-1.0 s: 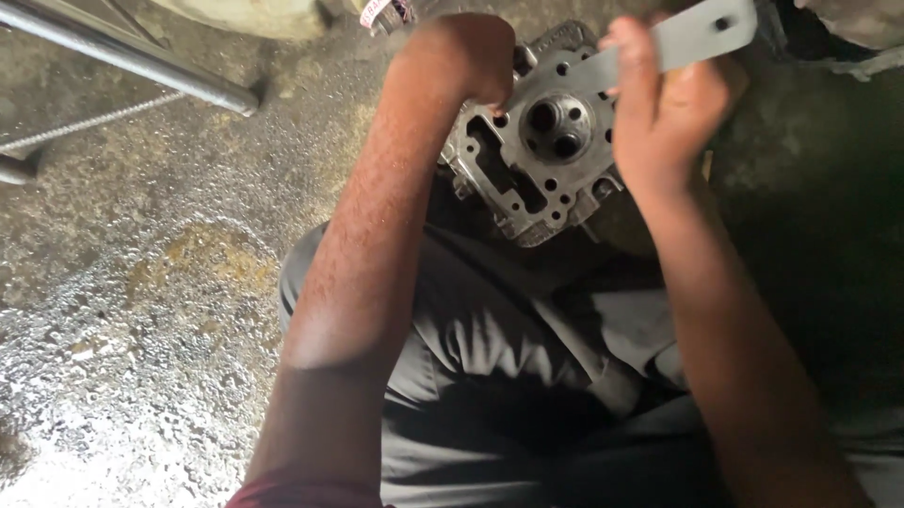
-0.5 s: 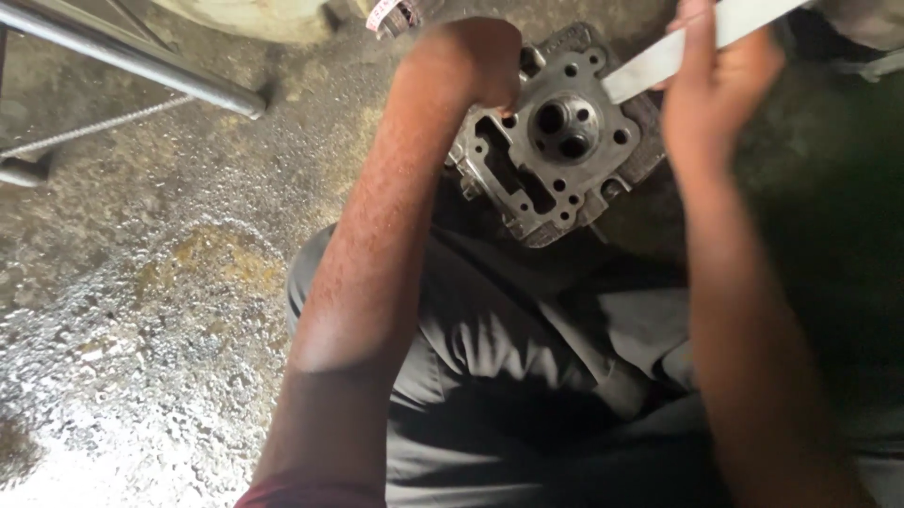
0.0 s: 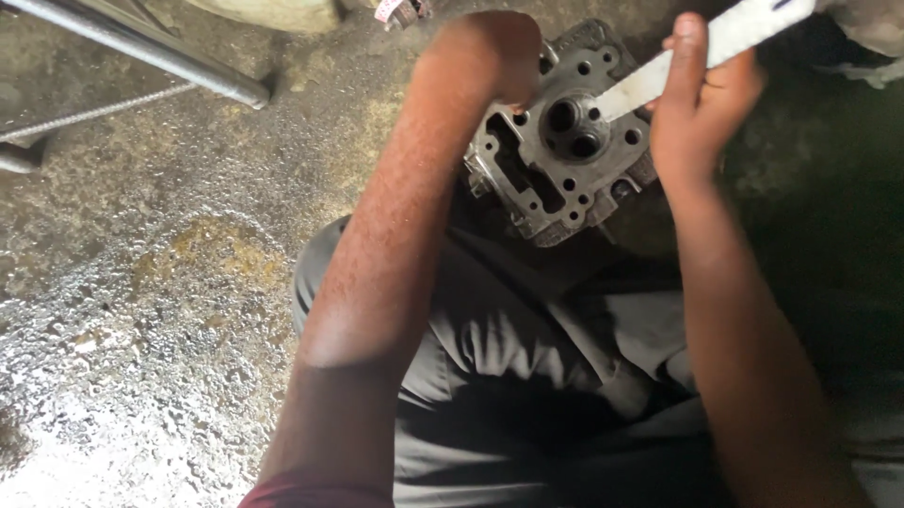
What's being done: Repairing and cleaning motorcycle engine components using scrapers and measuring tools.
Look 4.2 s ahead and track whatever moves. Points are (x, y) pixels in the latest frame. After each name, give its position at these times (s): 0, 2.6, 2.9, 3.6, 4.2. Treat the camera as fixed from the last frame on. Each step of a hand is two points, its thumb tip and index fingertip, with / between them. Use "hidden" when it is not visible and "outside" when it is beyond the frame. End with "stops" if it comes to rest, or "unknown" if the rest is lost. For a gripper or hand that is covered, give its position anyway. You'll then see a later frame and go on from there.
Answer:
flat steel hacksaw blade scraper: (703, 51) (701, 23) (700, 22) (682, 11) (694, 11)
right hand: (687, 32)/(672, 47) (685, 1)/(677, 28) outside/(675, 30) outside/(659, 5) outside/(666, 13)

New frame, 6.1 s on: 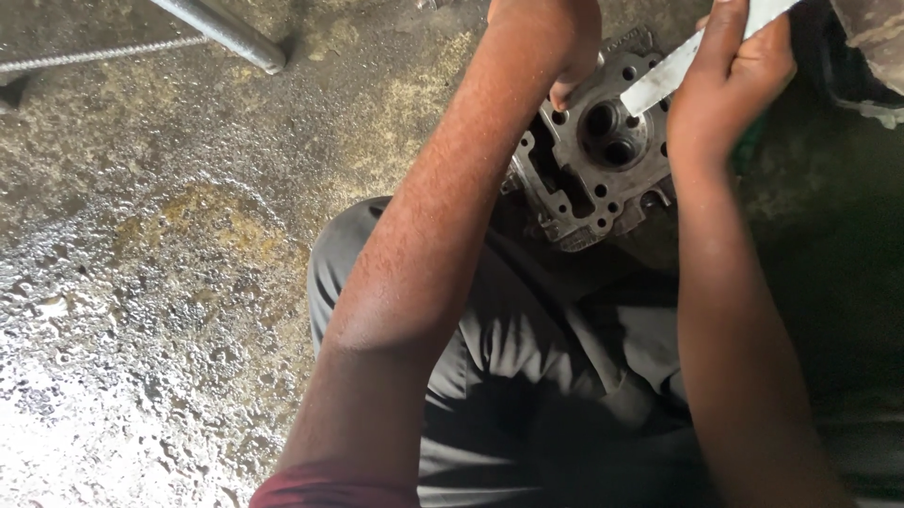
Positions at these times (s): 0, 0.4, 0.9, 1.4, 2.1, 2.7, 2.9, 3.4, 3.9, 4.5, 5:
flat steel hacksaw blade scraper: (720, 38) (699, 39) (728, 42) (719, 45) outside outside (759, 85) (674, 152) (656, 169) (655, 169) (675, 166)
left hand: (556, 100)/(556, 75) (558, 101)/(558, 76) (558, 100)/(552, 71) (557, 102)/(557, 68) (688, 68)/(690, 62) (579, 25)/(590, 27) (560, 49)/outside (589, 111)/(620, 18) (571, 64)/(584, 55) (569, 92)/(581, 64) (570, 112)/(586, 63)
right hand: (729, 3)/(713, 22) (708, 4)/(696, 35) (728, 2)/(718, 32) (716, 10)/(706, 36) (721, 20)/(727, 10) outside/(878, 4) (678, 95)/(672, 80) (631, 112)/(638, 88) (655, 115)/(649, 112) (663, 120)/(645, 114) (649, 118)/(643, 109)

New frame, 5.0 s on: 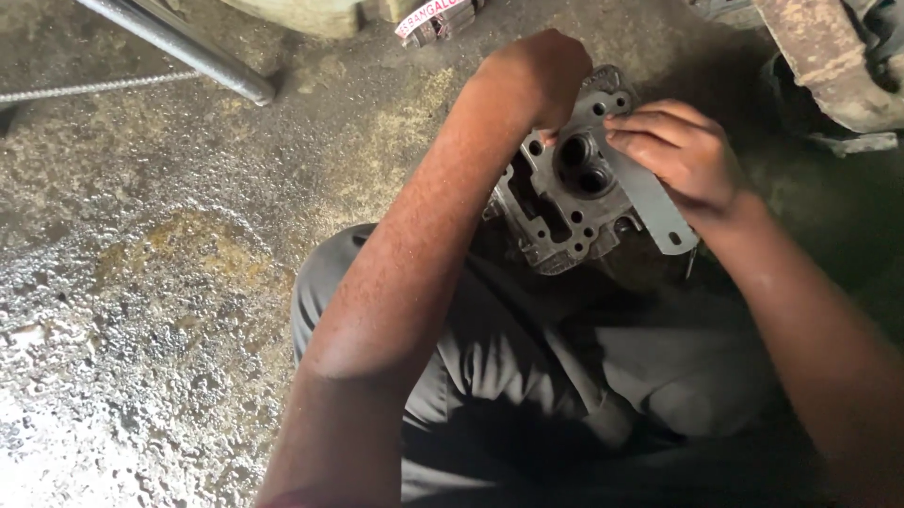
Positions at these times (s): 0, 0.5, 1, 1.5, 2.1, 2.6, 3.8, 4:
flat steel hacksaw blade scraper: (644, 189) (642, 181) (626, 185) (688, 106) (807, 88) (646, 223) (757, 208) (623, 237)
left hand: (546, 138)/(560, 93) (550, 128)/(558, 91) (547, 119)/(561, 85) (549, 120)/(558, 90) (553, 123)/(518, 73) (541, 117)/(515, 101) (554, 110)/(541, 104) (564, 112)/(540, 111)
right hand: (618, 144)/(612, 137) (617, 146)/(608, 135) (602, 148)/(599, 142) (622, 139)/(632, 127) (782, 172)/(767, 166) (687, 299)/(699, 290) (767, 299)/(754, 293) (727, 298)/(721, 296)

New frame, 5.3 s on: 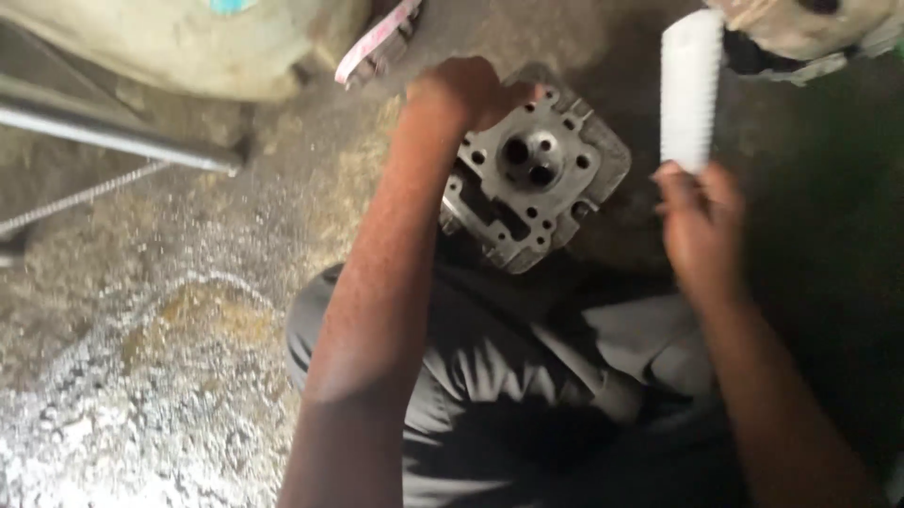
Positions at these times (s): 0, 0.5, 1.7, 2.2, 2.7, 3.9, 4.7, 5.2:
grey metal engine cylinder head: (534, 169) (531, 162) (564, 136) (526, 171) (520, 176) (507, 185) (524, 191) (556, 220)
flat steel hacksaw blade scraper: (688, 106) (644, 148) (664, 104) (634, 105) (638, 73) (611, 50) (896, 53) (746, 26)
left hand: (542, 79)/(481, 100) (546, 53)/(526, 91) (559, 50)/(540, 25) (579, 83)/(517, 116) (570, 90)/(513, 121) (501, 95)/(468, 91) (543, 139)/(514, 108) (609, 162)/(555, 144)
right hand: (668, 168)/(661, 175) (624, 163)/(610, 154) (666, 149)/(655, 153) (630, 156)/(613, 162) (631, 130)/(615, 134) (614, 105)/(611, 100) (805, 52)/(803, 55) (686, 52)/(667, 75)

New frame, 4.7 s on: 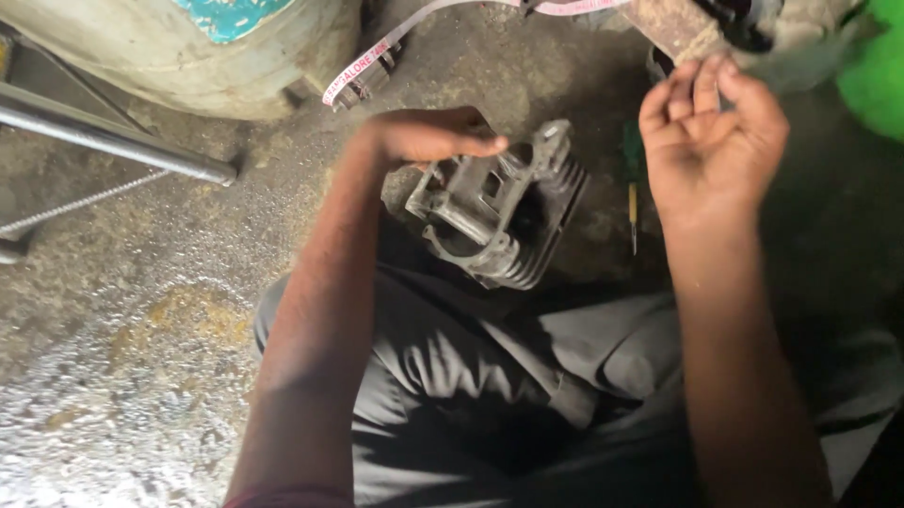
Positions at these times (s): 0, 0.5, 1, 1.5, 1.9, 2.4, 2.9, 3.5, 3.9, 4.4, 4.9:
grey metal engine cylinder head: (497, 202) (528, 228) (536, 234) (498, 224) (487, 185) (442, 176) (458, 152) (472, 171) stops
flat steel hacksaw blade scraper: (791, 71) (673, 53) (674, 73) (606, 107) (605, 100) (588, 156) (520, 39) (504, 50) (509, 68) (530, 63) (504, 68)
left hand: (508, 153)/(489, 130) (569, 173)/(526, 160) (556, 246)/(552, 164) (497, 242)/(523, 149) (464, 164)/(466, 72) (455, 118)/(458, 107) (464, 95)/(465, 88) (475, 94)/(474, 102) (487, 89)/(467, 107) (487, 85)/(469, 93) (486, 88)/(474, 73)
right hand: (718, 72)/(719, 75) (626, 77)/(613, 97) (611, 112)/(608, 104) (585, 128)/(572, 141) (575, 116)/(561, 111) (558, 149)/(552, 152) (502, 91)/(498, 77) (491, 88)/(497, 74) (490, 98)/(494, 97) (493, 114)/(499, 115) (499, 123)/(501, 118)

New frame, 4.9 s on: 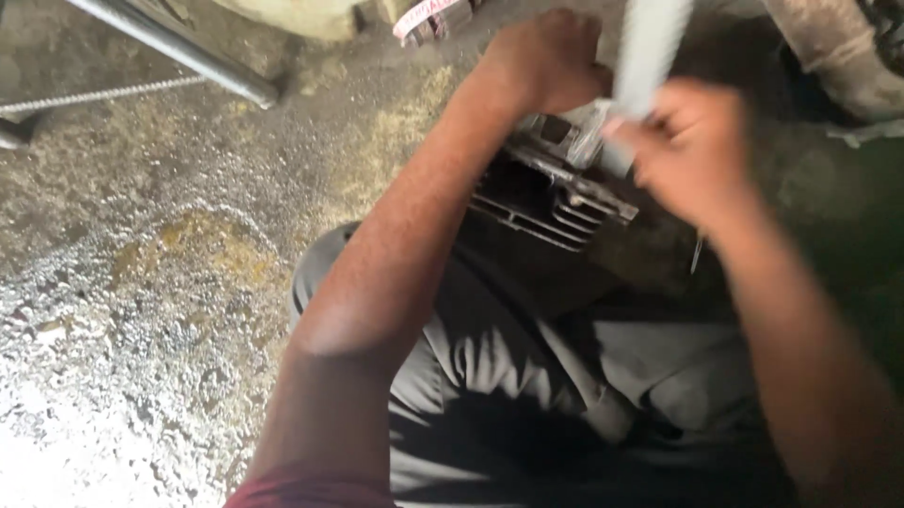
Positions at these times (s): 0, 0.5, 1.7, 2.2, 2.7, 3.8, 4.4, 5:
flat steel hacksaw blade scraper: (646, 59) (600, 71) (647, 50) (604, 66) (637, 60) (635, 66) (628, 73) (640, 138)
left hand: (601, 75)/(587, 54) (594, 89)/(592, 79) (596, 93)/(590, 72) (592, 78)/(593, 61) (590, 77)/(581, 67) (591, 75)/(582, 66) unknown
right hand: (617, 121)/(621, 116) (583, 119)/(590, 110) (588, 87)/(594, 87) (559, 117)/(573, 102) (569, 115)/(588, 101) (586, 117)/(589, 108) (594, 114)/(594, 104) (674, 193)/(706, 182)

